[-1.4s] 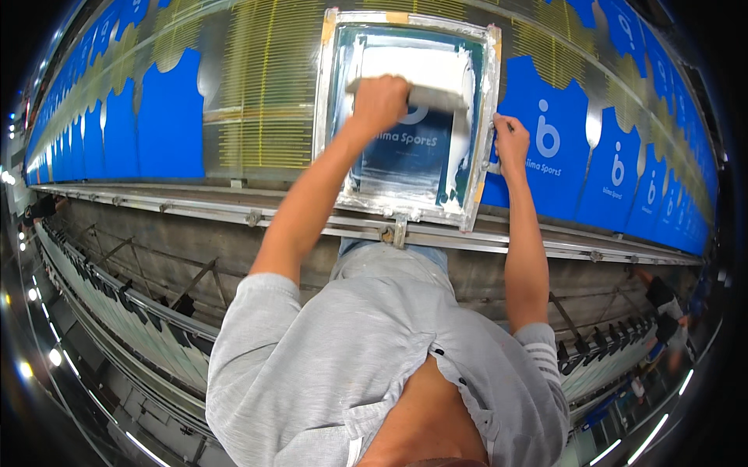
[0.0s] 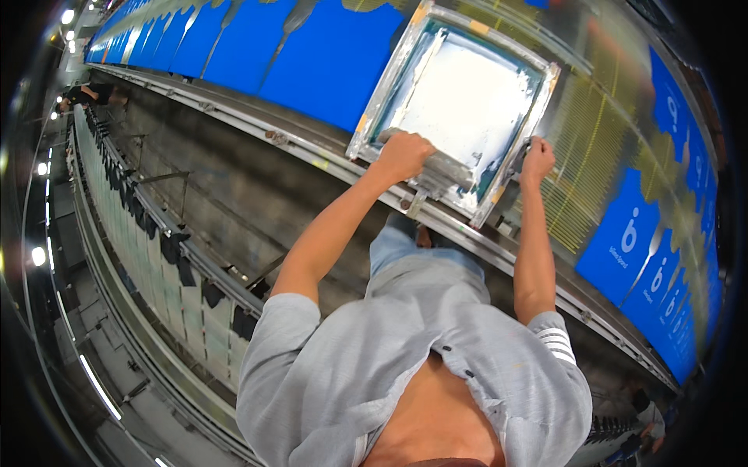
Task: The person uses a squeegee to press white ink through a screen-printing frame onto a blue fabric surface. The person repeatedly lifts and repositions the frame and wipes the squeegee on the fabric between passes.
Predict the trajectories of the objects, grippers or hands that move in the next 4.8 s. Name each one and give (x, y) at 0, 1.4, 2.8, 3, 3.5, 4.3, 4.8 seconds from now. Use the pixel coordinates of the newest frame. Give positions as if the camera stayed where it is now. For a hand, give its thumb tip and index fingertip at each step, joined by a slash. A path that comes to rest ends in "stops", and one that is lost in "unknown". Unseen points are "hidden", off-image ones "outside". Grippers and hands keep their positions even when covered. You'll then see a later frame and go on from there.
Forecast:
metal screen-printing frame: (457, 110) (461, 105) (460, 113) (457, 105) (350, 62) stops
ink-stained squeegee: (428, 161) (444, 150) (426, 170) (417, 161) (314, 110) (358, 45) (346, 60)
left hand: (416, 158)/(428, 151) (417, 140)/(425, 137) (419, 169)/(433, 158) (407, 157)/(424, 147) (303, 108)/(317, 100) (340, 43)/(353, 41) (324, 57)/(331, 55)
right hand: (536, 138)/(533, 139) (470, 166)/(466, 162) (541, 138)/(541, 142) (537, 130)/(535, 132) (418, 79)/(421, 82) (378, 50)/(376, 50) (369, 69)/(366, 64)

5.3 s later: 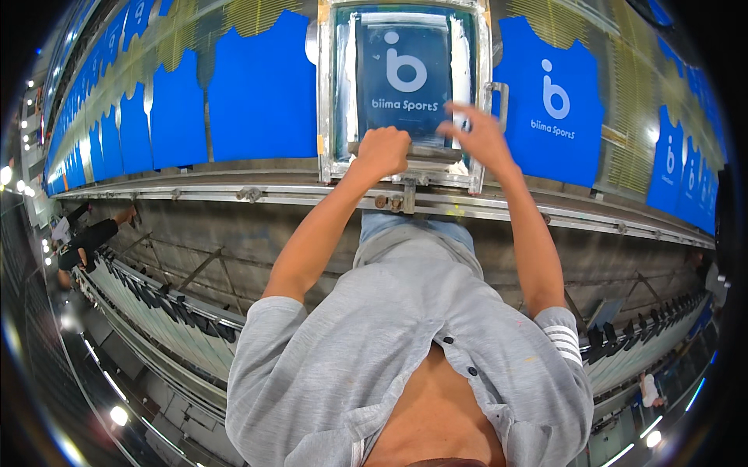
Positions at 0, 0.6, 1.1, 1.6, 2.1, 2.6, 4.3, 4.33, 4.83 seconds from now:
metal screen-printing frame: (404, 84) (409, 89) (412, 83) (303, 84) (297, 90) (272, 92) (288, 97) (288, 98) (283, 83)
ink-stained squeegee: (406, 152) (402, 15) (400, 167) (253, 116) (230, 76) (275, 120) (274, 37) (274, 40) (272, 155)
left hand: (396, 157)/(396, 149) (392, 10)/(400, 6) (392, 174)/(402, 154) (251, 132)/(250, 126) (230, 86)/(230, 86) (262, 123)/(273, 115) (264, 39)/(267, 38) (265, 47)/(269, 45) (265, 160)/(267, 145)
right hand: (440, 130)/(450, 108) (500, 86)/(499, 89) (506, 73)/(507, 74) (376, 72)/(379, 74) (363, 72)/(369, 71) (291, 120)/(293, 107) (360, 79)/(369, 81) (361, 79)/(370, 82) (350, 57)/(360, 60)

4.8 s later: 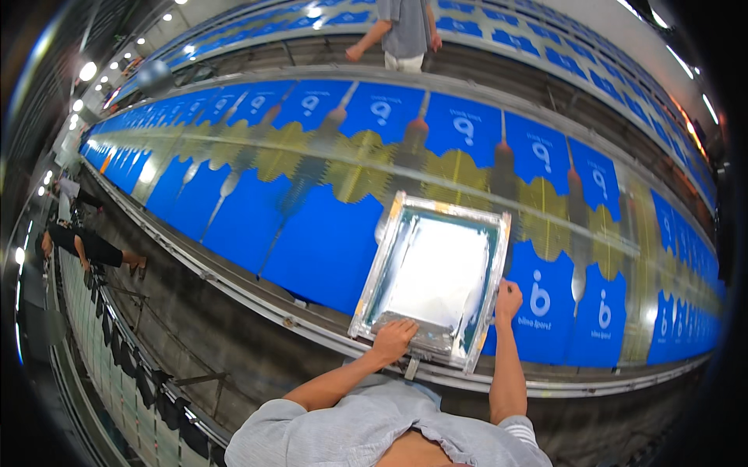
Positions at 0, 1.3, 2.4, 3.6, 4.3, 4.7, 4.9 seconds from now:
metal screen-printing frame: (435, 278) (357, 257) (344, 249) (348, 254) (328, 240) (281, 225) (282, 226)
ink-stained squeegee: (414, 336) (333, 299) (340, 263) (361, 206) (303, 287) (256, 265) (260, 265)
left hand: (403, 338)/(412, 326) (330, 302)/(331, 297) (319, 258)/(325, 255) (352, 203)/(361, 200) (295, 287)/(303, 279) (252, 265)/(256, 260) (255, 268)/(258, 264)
right hand: (499, 280)/(500, 283) (426, 260)/(428, 261) (363, 271)/(361, 268) (413, 263)/(415, 267) (393, 240)/(395, 251) (334, 233)/(336, 238) (335, 235)/(337, 239)

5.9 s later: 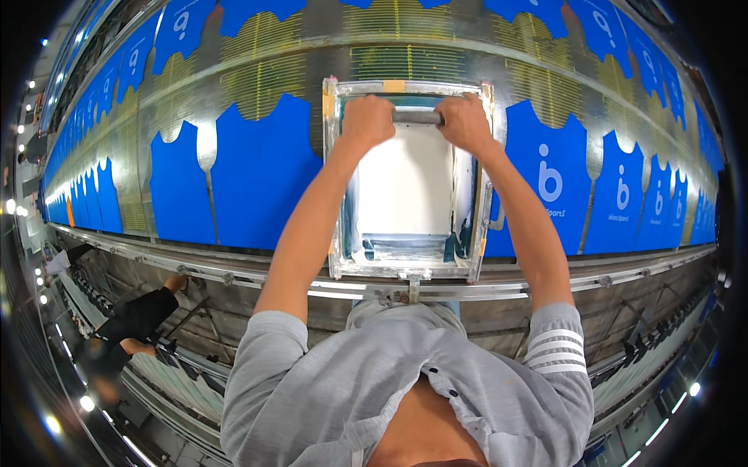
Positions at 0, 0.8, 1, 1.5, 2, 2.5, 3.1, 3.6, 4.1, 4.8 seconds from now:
metal screen-printing frame: (408, 176) (408, 176) (417, 165) (420, 169) (403, 168) (289, 164) (287, 163) (263, 178) (263, 178) (281, 173)
ink-stained squeegee: (411, 117) (412, 231) (416, 214) (418, 128) (394, 241) (284, 230) (278, 235) (275, 120) (270, 193) (287, 214)
left hand: (382, 119)/(386, 115) (406, 236)/(406, 227) (399, 222)/(404, 208) (412, 134)/(413, 129) (389, 245)/(394, 232) (282, 233)/(285, 231) (279, 237)/(281, 232) (256, 131)/(261, 124) (248, 196)/(254, 192) (270, 216)/(278, 206)
right hand: (444, 119)/(442, 118) (470, 194)/(483, 175) (493, 168)/(499, 162) (499, 168)/(501, 167) (496, 152)/(496, 156) (377, 153)/(377, 155) (370, 147)/(374, 144) (300, 126)/(300, 120) (299, 193)/(294, 192) (352, 162)/(368, 153)

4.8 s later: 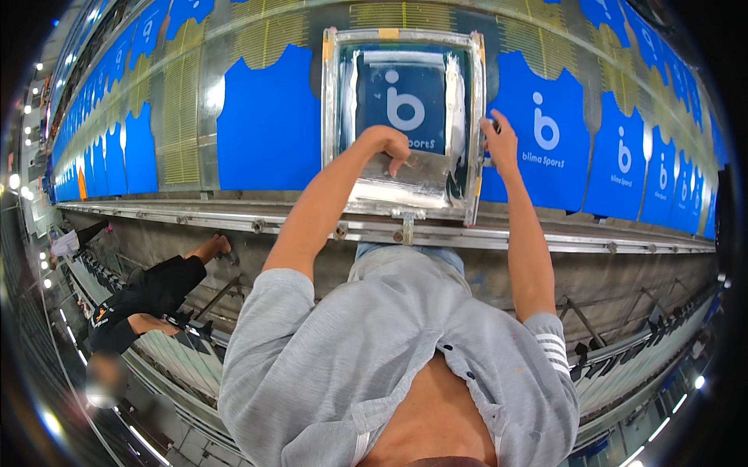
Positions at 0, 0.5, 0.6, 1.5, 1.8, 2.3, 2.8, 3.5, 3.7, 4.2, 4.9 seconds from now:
metal screen-printing frame: (403, 121) (405, 123) (407, 123) (278, 122) (280, 124) (272, 127) (272, 127) (272, 127) (272, 127) (276, 131) (247, 124)
ink-stained squeegee: (403, 167) (400, 84) (400, 150) (269, 186) (267, 184) (267, 165) (275, 76) (272, 175) (272, 186) (270, 73) (246, 189)
left hand: (386, 167)/(390, 159) (396, 88)/(399, 83) (395, 154)/(403, 141) (260, 190)/(269, 178) (257, 187)/(266, 176) (258, 170)/(267, 163) (250, 86)/(260, 80) (261, 182)/(268, 171) (264, 188)/(273, 178) (262, 80)/(271, 69) (244, 197)/(245, 187)
right hand: (485, 117)/(494, 112) (493, 117)/(494, 118) (492, 112)/(494, 115) (352, 108)/(356, 109) (350, 107)/(353, 107) (291, 137)/(295, 133) (301, 74)/(298, 73) (286, 162)/(301, 138) (342, 114)/(369, 105) (350, 117)/(369, 116) (325, 94)/(330, 97)

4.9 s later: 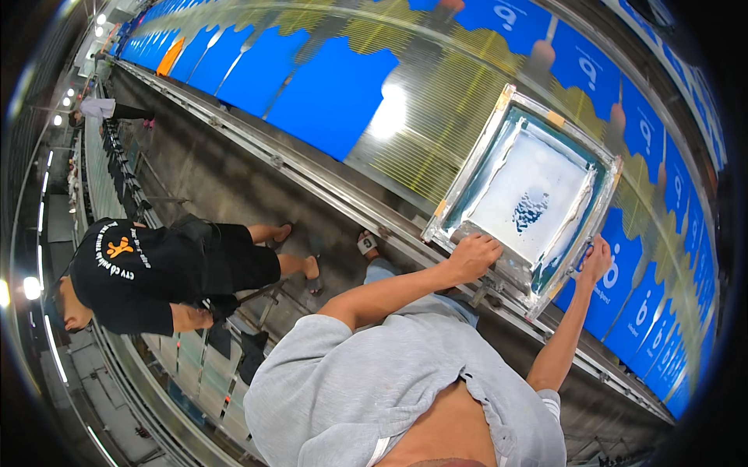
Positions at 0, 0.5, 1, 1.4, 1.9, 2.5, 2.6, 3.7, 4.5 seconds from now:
metal screen-printing frame: (526, 196) (381, 106) (352, 106) (344, 101) (342, 100) (342, 100) (342, 100) (357, 113) (282, 79)
ink-stained squeegee: (493, 253) (339, 150) (307, 137) (313, 132) (374, 59) (314, 136) (314, 138) (311, 129) (242, 105)
left hand: (483, 258)/(492, 251) (331, 148)/(344, 144) (301, 136)/(310, 134) (305, 130)/(311, 131) (350, 55)/(357, 55) (296, 133)/(302, 130) (297, 133)/(304, 129) (306, 128)/(317, 121) (236, 104)/(245, 99)
right hand: (595, 234)/(590, 235) (454, 130)/(455, 132) (416, 123)/(416, 125) (389, 110)/(398, 110) (392, 69)/(392, 66) (323, 149)/(331, 141) (314, 150)/(331, 138) (414, 118)/(417, 127) (317, 82)/(321, 85)

